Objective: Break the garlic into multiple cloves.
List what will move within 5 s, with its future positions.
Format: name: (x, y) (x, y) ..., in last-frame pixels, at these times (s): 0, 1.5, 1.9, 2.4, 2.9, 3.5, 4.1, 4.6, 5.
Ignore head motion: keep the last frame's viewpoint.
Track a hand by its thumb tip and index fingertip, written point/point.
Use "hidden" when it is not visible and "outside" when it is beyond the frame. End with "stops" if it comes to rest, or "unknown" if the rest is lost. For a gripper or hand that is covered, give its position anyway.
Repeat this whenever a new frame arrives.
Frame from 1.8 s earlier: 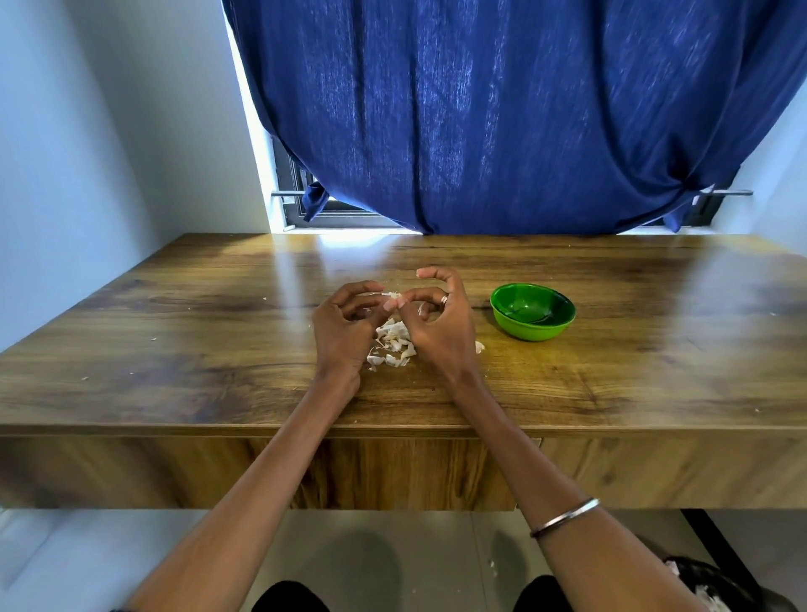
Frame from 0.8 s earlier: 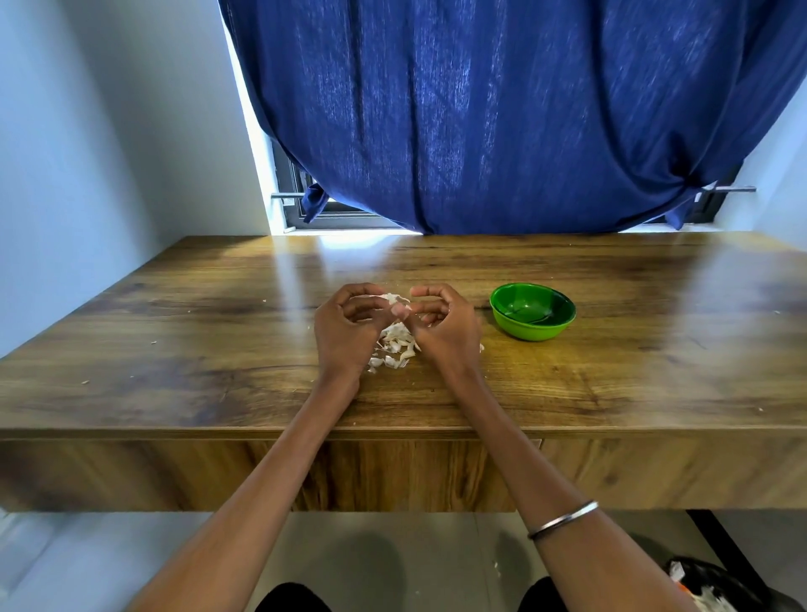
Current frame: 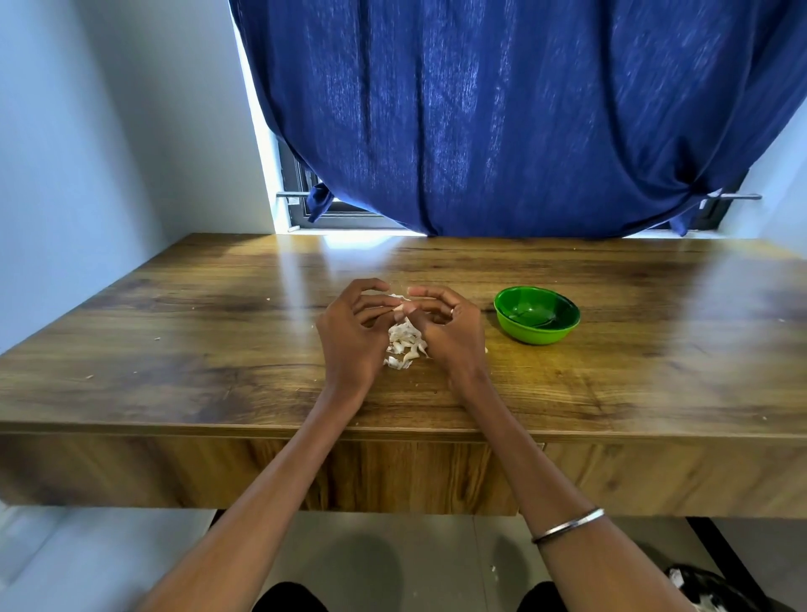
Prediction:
left hand: (395, 313)/(387, 291) (400, 315)/(386, 292) (394, 317)/(383, 300) (390, 321)/(382, 304) (377, 302)/(357, 284) (406, 311)/(398, 295) (399, 304)/(383, 289) (409, 310)/(385, 289) (395, 304)/(376, 292)
right hand: (406, 310)/(410, 291) (415, 314)/(421, 289) (411, 308)/(414, 298) (400, 311)/(406, 300) (427, 303)/(439, 284) (420, 302)/(433, 286) (409, 306)/(408, 298) (410, 310)/(404, 299) (401, 309)/(403, 300)

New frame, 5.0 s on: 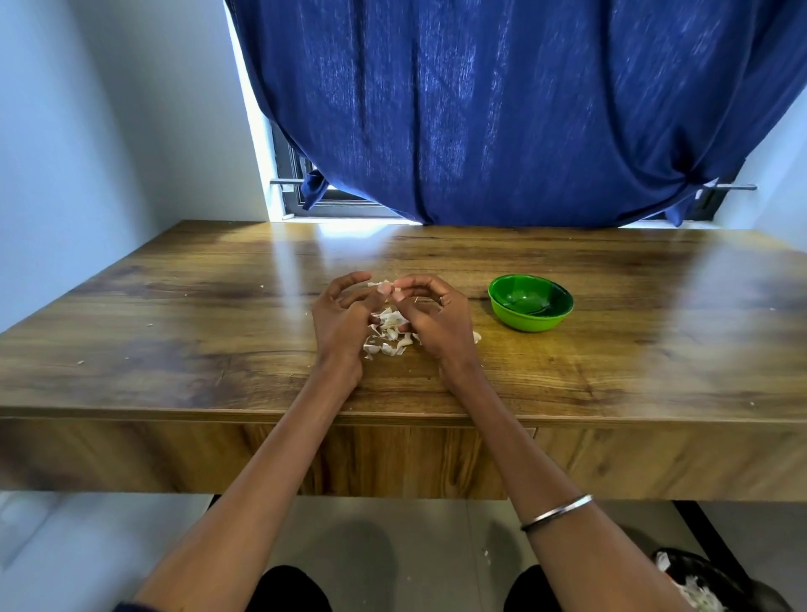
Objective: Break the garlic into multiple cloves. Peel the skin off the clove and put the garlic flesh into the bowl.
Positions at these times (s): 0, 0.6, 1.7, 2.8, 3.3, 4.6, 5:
small garlic clove: (390, 290) (414, 284) hidden hidden hidden hidden hidden
small garlic clove: hidden hidden hidden (421, 323) (431, 305) stops
left hand: (389, 290)/(370, 278) (382, 302)/(390, 294) (361, 319)/(380, 294) (384, 320)/(406, 301) (378, 319)/(403, 304) (421, 306)/(422, 300) (418, 308)/(413, 280)
right hand: (394, 296)/(397, 287) (417, 288)/(414, 275) (491, 284)/(478, 274) (417, 329)/(424, 320) (437, 311)/(427, 296) (428, 310)/(426, 299) (435, 303)/(430, 292)

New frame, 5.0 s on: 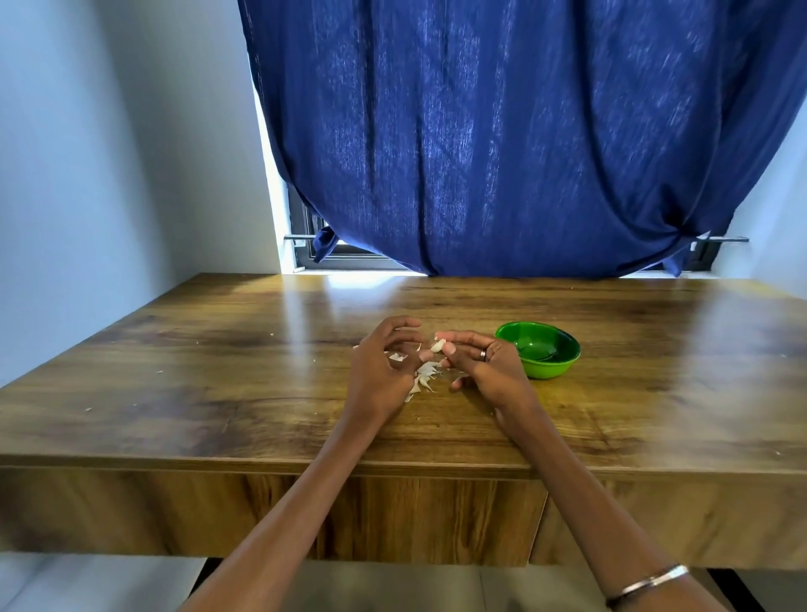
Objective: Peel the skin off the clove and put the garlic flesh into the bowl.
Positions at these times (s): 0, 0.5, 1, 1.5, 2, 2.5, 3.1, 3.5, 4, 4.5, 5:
left hand: (425, 354)/(420, 326) (426, 353)/(409, 327) (431, 354)/(424, 334) (428, 353)/(424, 338) (424, 344)/(420, 334) (416, 345)/(416, 334) (412, 343)/(411, 329) (435, 350)/(433, 335) (427, 347)/(424, 340) (435, 344)/(435, 344) (439, 360)/(437, 342)
right hand: (442, 349)/(437, 338) (431, 358)/(428, 350) (429, 358)/(434, 359) (423, 355)/(436, 361) (421, 348)/(435, 358) (425, 355)/(431, 356) (436, 346)/(440, 347) (435, 350)/(433, 345) (428, 350)/(433, 341) (426, 347)/(434, 323) (435, 356)/(430, 337)

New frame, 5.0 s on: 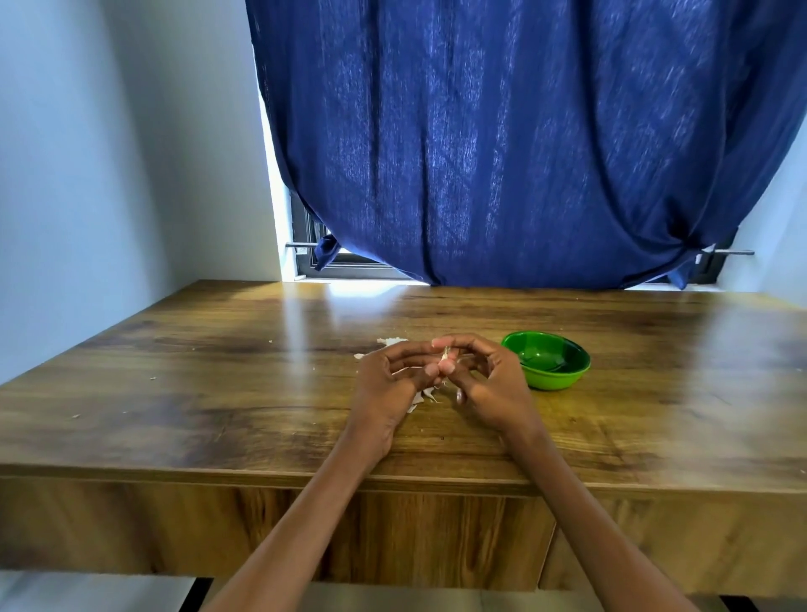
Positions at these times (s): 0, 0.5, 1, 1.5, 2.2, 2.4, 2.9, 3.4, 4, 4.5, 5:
left hand: (444, 369)/(441, 349) (444, 360)/(455, 366) (440, 367)/(449, 384) (435, 367)/(447, 386) (431, 363)/(448, 380) (429, 357)/(444, 373) (430, 368)/(447, 384) (423, 374)/(447, 391) (432, 382)/(442, 389) (440, 373)/(442, 385) (438, 368)/(436, 395)
right hand: (440, 365)/(435, 344) (445, 360)/(439, 354) (446, 364)/(436, 355) (448, 364)/(441, 359) (450, 359)/(439, 343) (453, 356)/(443, 342) (445, 361)/(446, 358) (445, 368)/(451, 352) (447, 372)/(447, 354) (451, 353)/(455, 334) (449, 362)/(449, 341)

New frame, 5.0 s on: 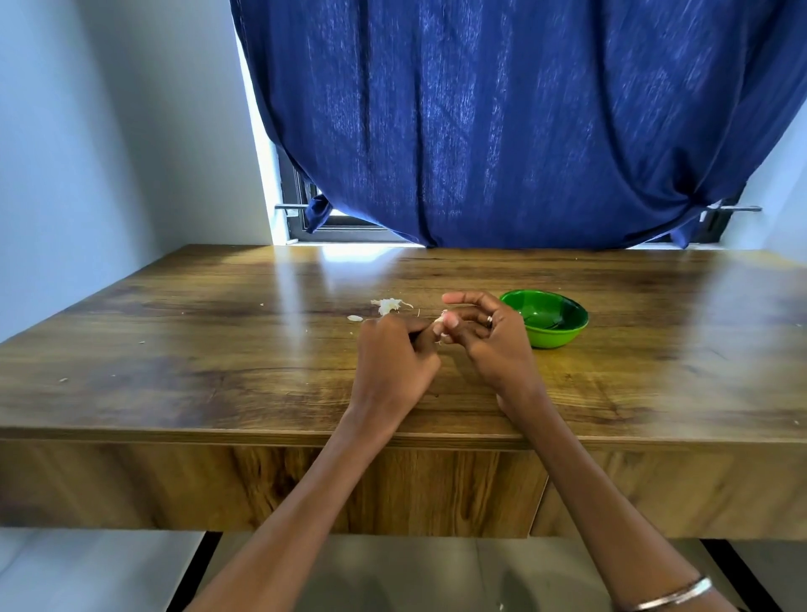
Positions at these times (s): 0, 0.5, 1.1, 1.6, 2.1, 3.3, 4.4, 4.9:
small garlic clove: (440, 322) (434, 319) (430, 328) (427, 323) (427, 332) (433, 325) (429, 331) (437, 330)
left hand: (433, 327)/(430, 354) (426, 323)/(434, 342) (418, 343)/(432, 356) (417, 340)/(434, 353) (422, 332)/(422, 340) (414, 341)/(434, 356) (421, 349)/(428, 354) (418, 348)/(438, 355)
right hand: (443, 320)/(444, 299) (443, 319)/(444, 292) (430, 332)/(443, 294) (432, 322)/(447, 276) (428, 331)/(438, 279) (434, 324)/(458, 280) (434, 333)/(447, 285) (439, 328)/(466, 292)

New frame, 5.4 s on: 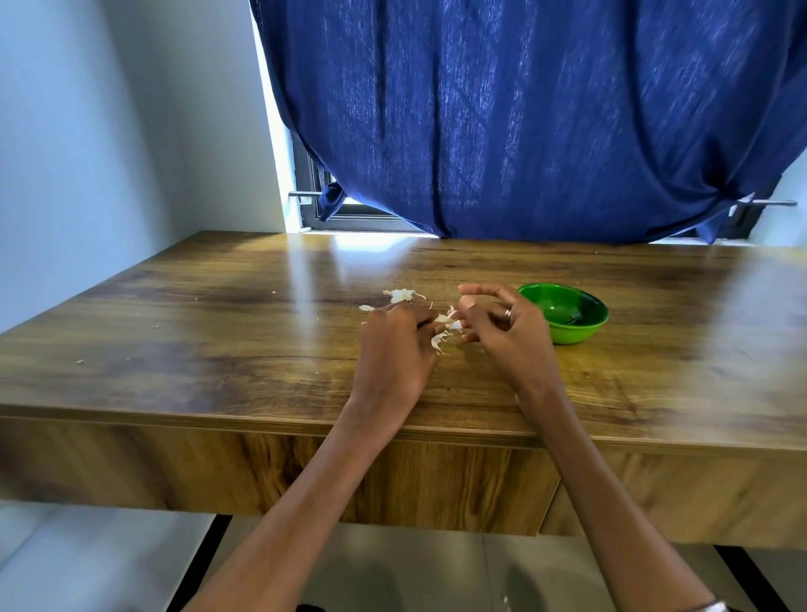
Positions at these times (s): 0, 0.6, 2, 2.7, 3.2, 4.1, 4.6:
left hand: (436, 318)/(441, 316) (452, 327)/(454, 312) (420, 311)/(433, 306) (423, 312)/(434, 306) (424, 313)/(437, 307) (442, 322)/(452, 322) (439, 327)/(447, 333)
right hand: (464, 302)/(462, 289) (451, 321)/(462, 298) (449, 334)/(462, 306) (440, 340)/(459, 309) (464, 322)/(452, 291) (450, 323)/(442, 303) (460, 329)/(449, 312)

